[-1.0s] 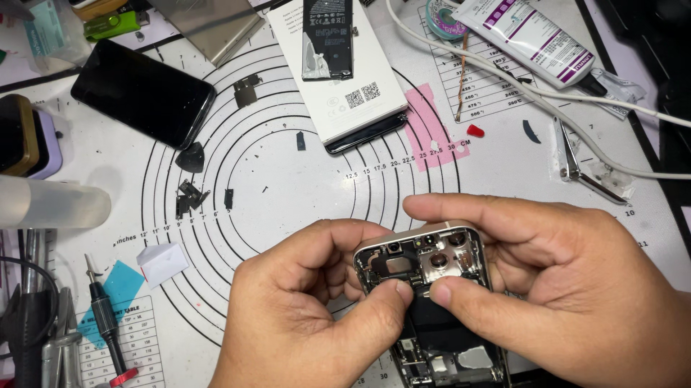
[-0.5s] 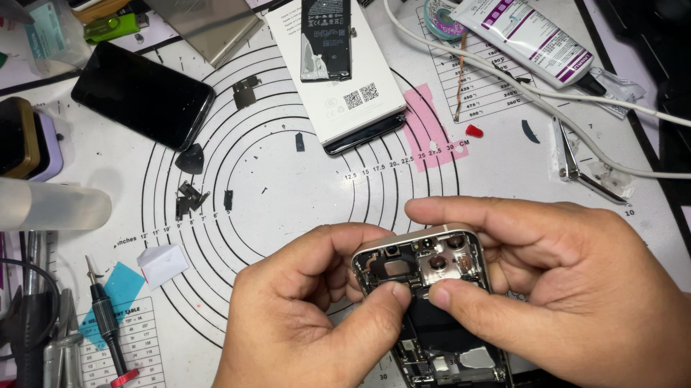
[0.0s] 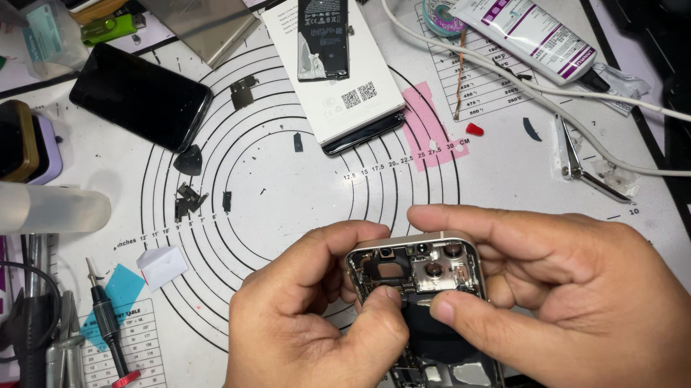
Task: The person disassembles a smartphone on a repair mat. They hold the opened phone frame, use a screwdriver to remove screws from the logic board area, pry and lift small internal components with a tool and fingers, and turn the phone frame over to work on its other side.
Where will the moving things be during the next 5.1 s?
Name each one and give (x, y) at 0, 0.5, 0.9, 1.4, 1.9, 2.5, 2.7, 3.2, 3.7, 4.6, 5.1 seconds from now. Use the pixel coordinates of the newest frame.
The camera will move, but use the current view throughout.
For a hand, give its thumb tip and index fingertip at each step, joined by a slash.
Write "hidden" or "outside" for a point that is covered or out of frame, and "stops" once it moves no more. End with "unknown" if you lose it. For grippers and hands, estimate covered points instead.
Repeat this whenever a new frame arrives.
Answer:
opened smartphone frame: (428, 318) (426, 323) (430, 322) (439, 306) (448, 298) (447, 294) (450, 294) (449, 297) (451, 295) (444, 291) (444, 286)
left hand: (388, 297)/(382, 242) (387, 303)/(387, 255) (392, 307)/(386, 255) (402, 331)/(402, 229) (415, 329)/(423, 222) (410, 324)/(418, 218) (414, 323)/(424, 220) (414, 325)/(426, 221) (405, 305)/(412, 224) (398, 287)/(400, 219) (400, 289)/(400, 223)
right hand: (451, 308)/(417, 223) (451, 320)/(419, 227) (444, 316)/(413, 228) (447, 267)/(403, 197) (453, 259)/(408, 183) (450, 256)/(410, 171) (453, 258)/(412, 172) (453, 265)/(413, 183) (448, 271)/(409, 175) (442, 274)/(402, 179) (439, 264)/(407, 174)

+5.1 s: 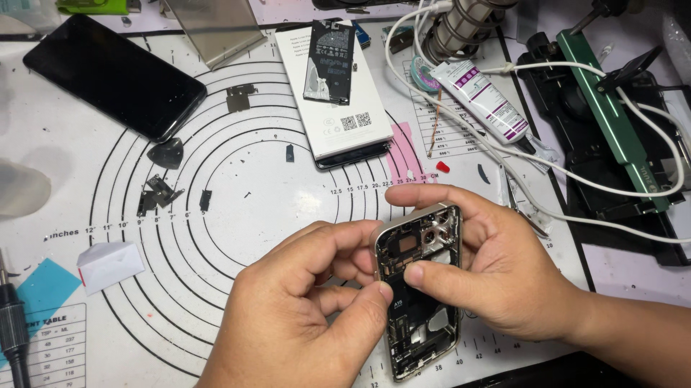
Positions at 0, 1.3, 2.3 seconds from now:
left hand: (384, 294)/(385, 236) (387, 304)/(392, 241) (397, 304)/(401, 266)
right hand: (416, 273)/(390, 197) (423, 273)/(395, 204) (425, 297)/(410, 210)

